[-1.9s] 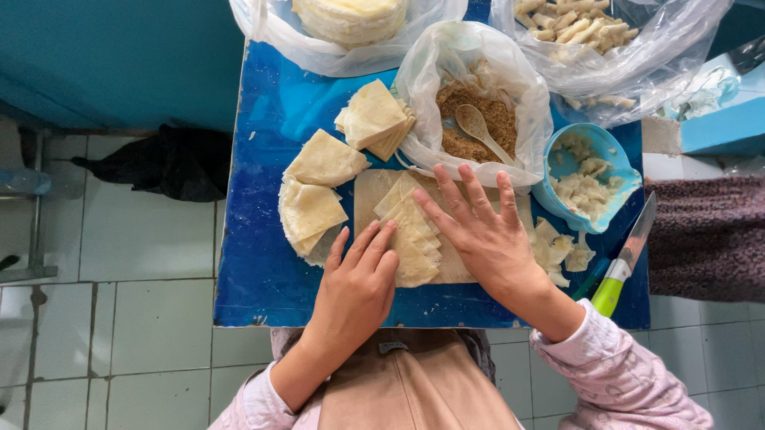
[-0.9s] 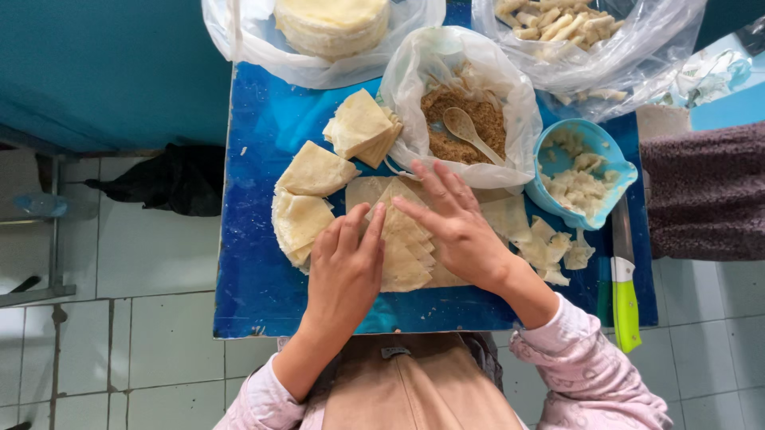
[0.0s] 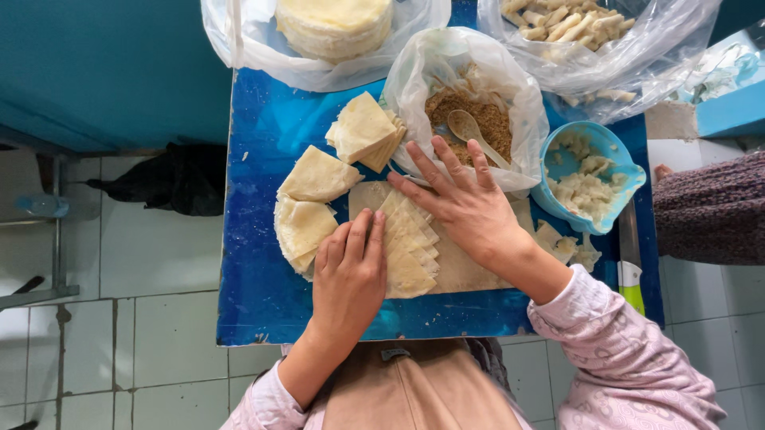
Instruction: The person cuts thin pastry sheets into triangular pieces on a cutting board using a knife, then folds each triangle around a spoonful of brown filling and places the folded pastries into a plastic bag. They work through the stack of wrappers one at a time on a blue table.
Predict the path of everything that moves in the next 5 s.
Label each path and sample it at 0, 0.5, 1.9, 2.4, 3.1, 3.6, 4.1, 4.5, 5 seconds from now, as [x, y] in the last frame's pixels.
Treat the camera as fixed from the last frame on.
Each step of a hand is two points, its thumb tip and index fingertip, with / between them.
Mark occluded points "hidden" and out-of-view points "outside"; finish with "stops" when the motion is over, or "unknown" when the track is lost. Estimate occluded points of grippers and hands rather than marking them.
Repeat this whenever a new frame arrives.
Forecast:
small pale plastic spoon: [473, 134] [478, 139] [499, 147] [486, 135] [489, 141] [502, 263] [507, 279] [501, 269] [479, 134]
triangular pastry wrapper: [409, 277] [409, 277] [409, 277] [409, 277] [409, 277] [473, 267] stops
left hand: [378, 248]/[377, 213] [382, 250]/[375, 212] [442, 273]/[438, 263] [454, 264]/[458, 261] [460, 274]/[462, 269] [450, 277]/[449, 261] [458, 278]/[460, 257] [470, 277]/[476, 257] [466, 272]/[465, 258]
right hand: [445, 195]/[393, 173] [496, 174]/[492, 161] [534, 235]/[537, 229] [508, 157]/[513, 152] [528, 137]/[522, 138] [549, 270]/[542, 265] [545, 305]/[547, 297] [556, 282]/[549, 275] [535, 180]/[544, 155]

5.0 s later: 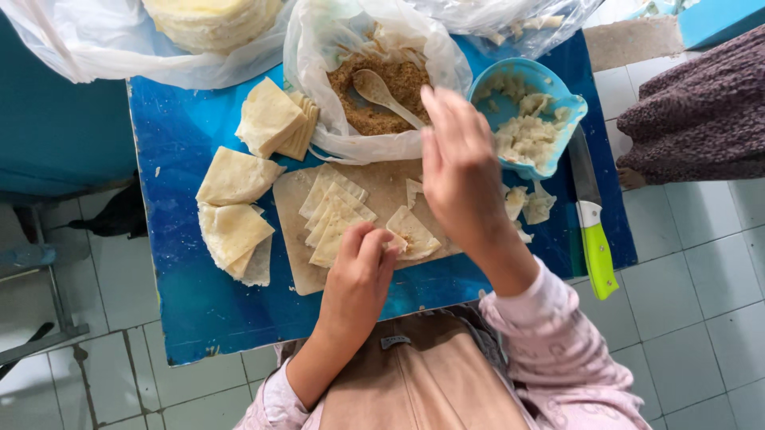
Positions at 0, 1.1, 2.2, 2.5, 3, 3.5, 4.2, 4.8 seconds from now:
triangular pastry wrapper: [411, 235] [401, 224] [406, 223] [404, 223] [404, 218] [402, 218] [395, 214] [387, 210]
left hand: [393, 248]/[389, 234] [389, 256]/[398, 235] [397, 250]/[395, 238] [401, 237]/[389, 233] [395, 246]/[399, 229] [397, 229]/[390, 224] [388, 259]/[392, 226] [298, 247]/[275, 212]
right hand: [430, 137]/[431, 107] [418, 241]/[415, 231] [415, 245]/[415, 237] [413, 236]/[417, 229] [412, 241]/[410, 227] [414, 235]/[408, 217] [412, 244]/[408, 224] [402, 216]/[395, 191]

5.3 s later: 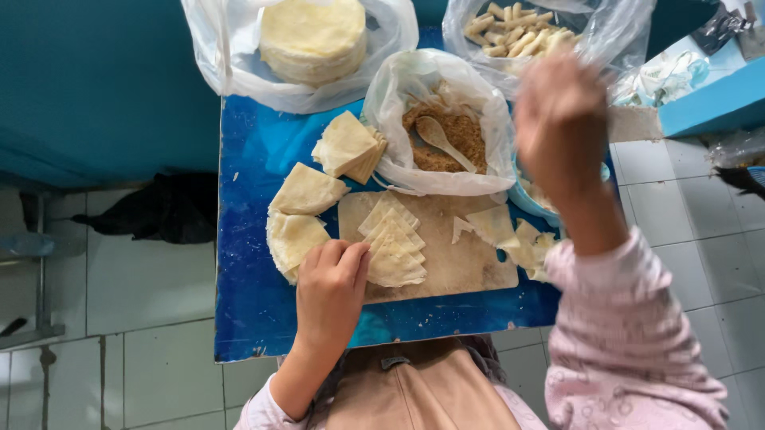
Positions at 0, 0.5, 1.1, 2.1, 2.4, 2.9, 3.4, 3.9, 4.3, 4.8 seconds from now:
small pale plastic spoon: [443, 142] [443, 142] [445, 144] [477, 152] [471, 264] [471, 277] [473, 278] [467, 278] [466, 275] [473, 148]
triangular pastry wrapper: [396, 266] [403, 269] [458, 273] [451, 273] [447, 275] [448, 278] [448, 277] [449, 277] [446, 277] [453, 276]
left hand: [366, 255]/[364, 248] [370, 249]/[365, 246] [438, 284]/[426, 276] [426, 279]/[429, 267] [425, 286]/[421, 257] [431, 290]/[425, 253] [431, 291]/[425, 252] [430, 289]/[423, 252] [428, 289]/[425, 252] [434, 288]/[435, 260]
right hand: [530, 98]/[522, 87] [441, 294]/[438, 286] [484, 165]/[486, 166] [519, 154]/[507, 153] [514, 263]/[501, 259] [509, 282]/[502, 278] [509, 286]/[503, 279] [509, 287]/[502, 279] [511, 277]/[502, 273] [512, 151]/[505, 147]

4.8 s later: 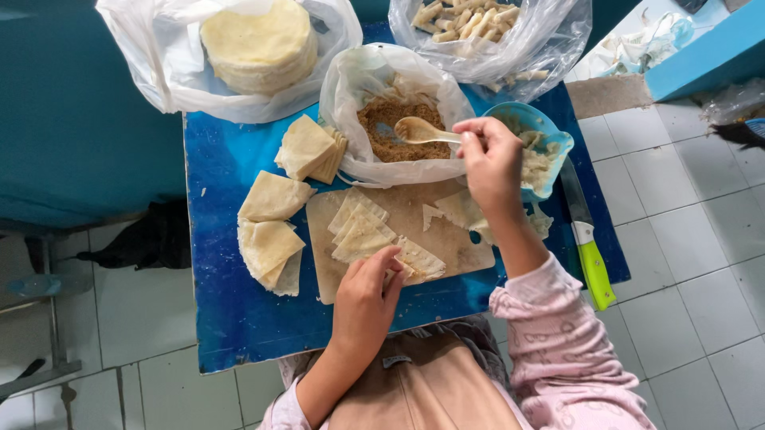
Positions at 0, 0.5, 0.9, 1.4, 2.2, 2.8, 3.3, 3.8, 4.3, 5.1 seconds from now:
small pale plastic spoon: [433, 134] [416, 139] stops
triangular pastry wrapper: [417, 260] [409, 256] [410, 257] [408, 251] [411, 251] [409, 250] [411, 246] [406, 244] [410, 238] hidden
left hand: [402, 275]/[398, 247] [395, 271]/[393, 250] [399, 270]/[396, 250] [401, 273]/[402, 259] [406, 267]/[401, 259] [406, 262]/[398, 261] [394, 278]/[400, 246] [394, 265]/[395, 231] [393, 263]/[399, 228] [337, 239]/[330, 211]
right hand: [464, 130]/[457, 127] [430, 258]/[440, 256] [432, 259]/[427, 251] [425, 271]/[418, 259] [424, 265]/[422, 259] [419, 256]/[424, 251] [425, 264]/[420, 247] [415, 256]/[414, 244] [423, 251]/[418, 234] [463, 37]/[464, 34]

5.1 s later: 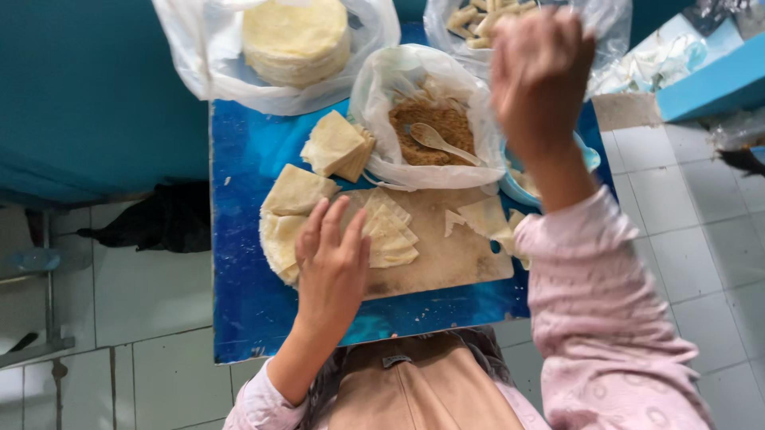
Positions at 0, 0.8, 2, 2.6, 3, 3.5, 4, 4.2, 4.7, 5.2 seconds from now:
small pale plastic spoon: [441, 143] [441, 143] [442, 128] [462, 261] [458, 276] [452, 143] [438, 132] stops
triangular pastry wrapper: [391, 247] [423, 252] [445, 262] [442, 265] [442, 264] [447, 264] [439, 259] stops
left hand: [364, 240]/[360, 211] [360, 240]/[365, 229] [429, 269]/[426, 249] [421, 275]/[416, 242] [423, 273]/[412, 237] [436, 276]/[432, 268] [433, 271]/[427, 268] [431, 270]/[425, 259] [423, 287]/[431, 265] [424, 293]/[434, 267]
right hand: [511, 48]/[512, 45] [452, 280]/[445, 271] [472, 123]/[464, 122] [505, 262]/[496, 258] [505, 304]/[491, 292] [493, 178]/[488, 157] [458, 268]/[463, 264] [452, 263]/[454, 253] [451, 278]/[444, 264] [451, 277]/[448, 265]

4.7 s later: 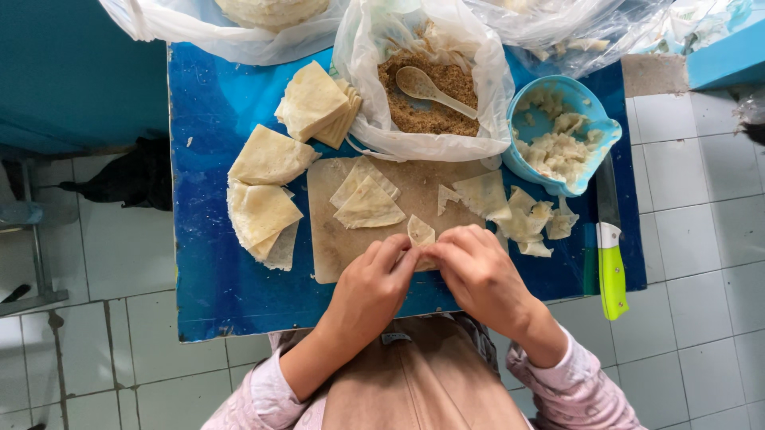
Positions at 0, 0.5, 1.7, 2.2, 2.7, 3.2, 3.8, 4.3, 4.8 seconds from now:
triangular pastry wrapper: [421, 239] [423, 242] [423, 235] [420, 233] [421, 230] [415, 230] [415, 224] [415, 221] [409, 212]
left hand: [405, 272]/[416, 249] [406, 280]/[419, 252] [418, 253]/[417, 235] [419, 244]/[413, 241] [411, 259]/[422, 232] [410, 248]/[410, 221] [397, 250]/[403, 214] [401, 243]/[410, 213] [343, 215]/[332, 178]
right hand: [437, 264]/[430, 249] [437, 263]/[435, 250] [437, 256]/[433, 242] [435, 245]/[433, 237] [437, 247]/[432, 232] [432, 243]/[426, 229] [431, 238]/[425, 219] [429, 236]/[426, 214] [420, 215]/[420, 199]

